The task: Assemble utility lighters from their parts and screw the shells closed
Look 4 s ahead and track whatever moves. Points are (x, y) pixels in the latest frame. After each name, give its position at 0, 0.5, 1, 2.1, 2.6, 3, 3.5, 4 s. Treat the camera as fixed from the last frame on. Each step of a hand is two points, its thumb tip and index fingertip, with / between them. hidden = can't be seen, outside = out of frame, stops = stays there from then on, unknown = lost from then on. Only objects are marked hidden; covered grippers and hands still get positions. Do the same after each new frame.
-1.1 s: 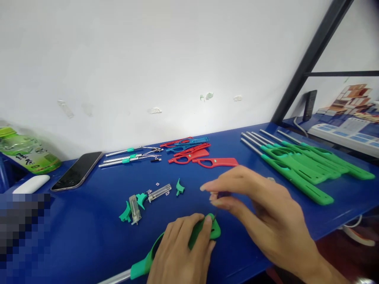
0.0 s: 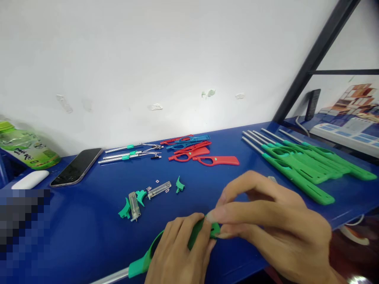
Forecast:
purple-handled screwdriver: (223, 207) (225, 204) (225, 211) (223, 210) (223, 211) (224, 210) (223, 216) (222, 213)
right hand: (225, 219)/(211, 220) (225, 202)/(214, 188) (234, 208)/(208, 197) (223, 211)/(206, 193) (230, 210)/(204, 187) (236, 205)/(208, 190) (230, 215)/(203, 203) (240, 209)/(209, 194)

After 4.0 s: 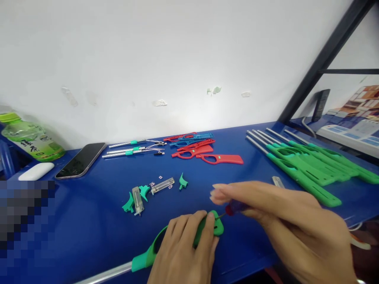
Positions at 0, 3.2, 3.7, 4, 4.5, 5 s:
green utility lighter: (153, 249) (275, 167) stops
purple-handled screwdriver: (229, 210) (217, 191) stops
clear fuel tank: (278, 183) (243, 178) (172, 173) stops
blue lighter shell half: (193, 141) (193, 141) (193, 141) (191, 141) (192, 141) (203, 209)
left hand: (209, 236)/(212, 215) (198, 236)/(212, 228) unknown
right hand: (247, 207)/(218, 190) (248, 185)/(238, 179) (184, 161)/(181, 151) (202, 142)/(199, 135) (211, 147)/(202, 140) (236, 210)/(206, 204)

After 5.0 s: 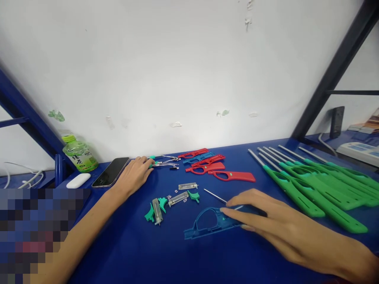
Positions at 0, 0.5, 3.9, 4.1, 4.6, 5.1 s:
blue lighter shell half: (218, 222) (210, 222) stops
blue lighter shell half: (200, 159) (198, 158) (214, 252) (215, 253) (218, 257) (223, 262)
metal nozzle tube with green collar and wires: (149, 163) (151, 162) hidden hidden hidden (164, 276)
right hand: (249, 225)/(220, 217) (210, 168)/(205, 160) (233, 264)/(233, 266) (232, 266)/(232, 265) (231, 250)/(222, 246) (230, 254)/(225, 252)

